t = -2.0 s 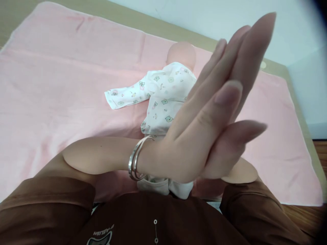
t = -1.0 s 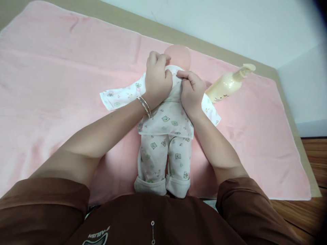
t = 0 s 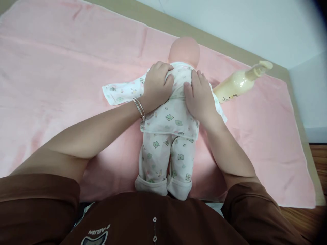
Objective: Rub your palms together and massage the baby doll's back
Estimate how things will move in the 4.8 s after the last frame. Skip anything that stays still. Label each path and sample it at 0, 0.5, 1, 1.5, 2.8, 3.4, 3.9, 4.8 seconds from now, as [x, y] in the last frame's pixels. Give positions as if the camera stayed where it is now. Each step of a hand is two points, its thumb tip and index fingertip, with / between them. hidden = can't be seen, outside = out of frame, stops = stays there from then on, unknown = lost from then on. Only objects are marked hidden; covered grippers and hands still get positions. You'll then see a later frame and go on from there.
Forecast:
left hand: [169, 76]/[175, 74] [168, 77]/[175, 74] [171, 77]/[175, 75] [175, 77]/[176, 75] [187, 94]/[184, 80] [186, 92]/[182, 83] [177, 75]/[178, 75] [180, 80]/[177, 75]
right hand: [185, 83]/[189, 70] [186, 85]/[191, 71] [188, 83]/[191, 71] [186, 83]/[183, 72] [191, 80]/[187, 76] [190, 77]/[188, 75] [188, 80]/[188, 78] [187, 75]/[189, 81]

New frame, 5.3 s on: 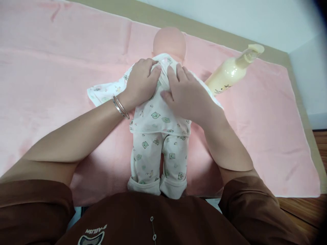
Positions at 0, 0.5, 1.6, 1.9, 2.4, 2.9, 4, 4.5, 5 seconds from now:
left hand: [159, 64]/[160, 68] [157, 76]/[166, 75] [163, 88]/[167, 86] [159, 71]/[154, 79] [160, 69]/[160, 69] [159, 70]/[158, 69] [161, 75]/[160, 83] [159, 71]/[156, 82] [158, 70]/[154, 79]
right hand: [166, 88]/[170, 70] [166, 84]/[170, 73] [173, 66]/[176, 76] [166, 85]/[172, 77] [170, 69]/[178, 73] [170, 70]/[178, 73] [170, 71]/[174, 84] [172, 77]/[177, 92] [171, 76]/[176, 92]

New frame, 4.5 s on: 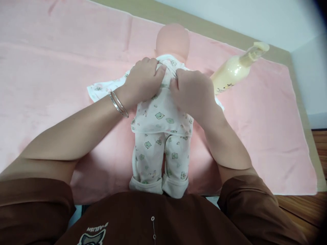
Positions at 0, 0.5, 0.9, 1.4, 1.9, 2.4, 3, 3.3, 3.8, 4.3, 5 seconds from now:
left hand: [161, 69]/[158, 80] [160, 68]/[155, 77] [164, 78]/[161, 81] [165, 81]/[163, 89] [161, 71]/[152, 79] [161, 65]/[159, 74] [160, 66]/[159, 74] [161, 66]/[158, 76] [161, 78]/[162, 84] [169, 77]/[167, 79] [168, 83]/[171, 85]
right hand: [175, 75]/[179, 90] [174, 75]/[178, 91] [177, 66]/[179, 82] [178, 64]/[185, 84] [172, 81]/[174, 85] [174, 66]/[180, 78] [173, 66]/[179, 76] [173, 66]/[179, 76] [179, 63]/[179, 77] [176, 69]/[178, 81] [178, 64]/[180, 81]

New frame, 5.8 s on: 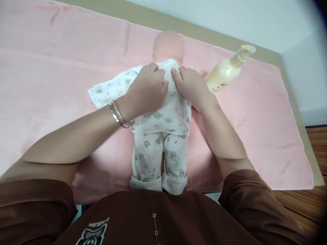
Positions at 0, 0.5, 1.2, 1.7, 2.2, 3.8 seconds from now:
left hand: [164, 82]/[162, 88] [167, 72]/[155, 79] [162, 72]/[155, 78] [160, 71]/[152, 78] [160, 70]/[151, 79] outside/[252, 52]
right hand: [173, 66]/[176, 80] [169, 71]/[175, 79] [177, 70]/[182, 42] [167, 84]/[164, 64] [166, 84]/[162, 63] [263, 20]/[250, 19]

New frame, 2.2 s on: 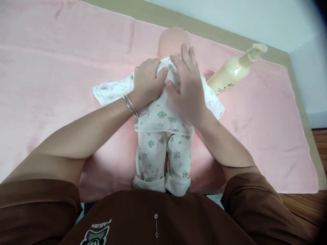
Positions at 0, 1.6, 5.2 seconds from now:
left hand: [165, 68]/[156, 77] outside/[263, 51] unknown
right hand: [171, 83]/[168, 61] [278, 16]/[263, 16] unknown

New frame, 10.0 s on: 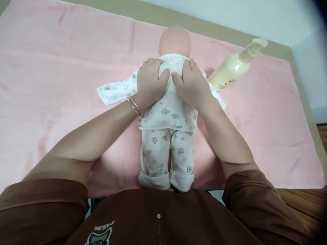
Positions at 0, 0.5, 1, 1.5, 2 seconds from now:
left hand: [166, 70]/[171, 65] [163, 70]/[166, 67] [164, 70]/[167, 68] [165, 70]/[166, 65] [165, 72]/[164, 76]
right hand: [174, 74]/[185, 61] [178, 70]/[181, 60] [173, 79]/[170, 65] [178, 69]/[178, 69] [177, 71]/[178, 76]

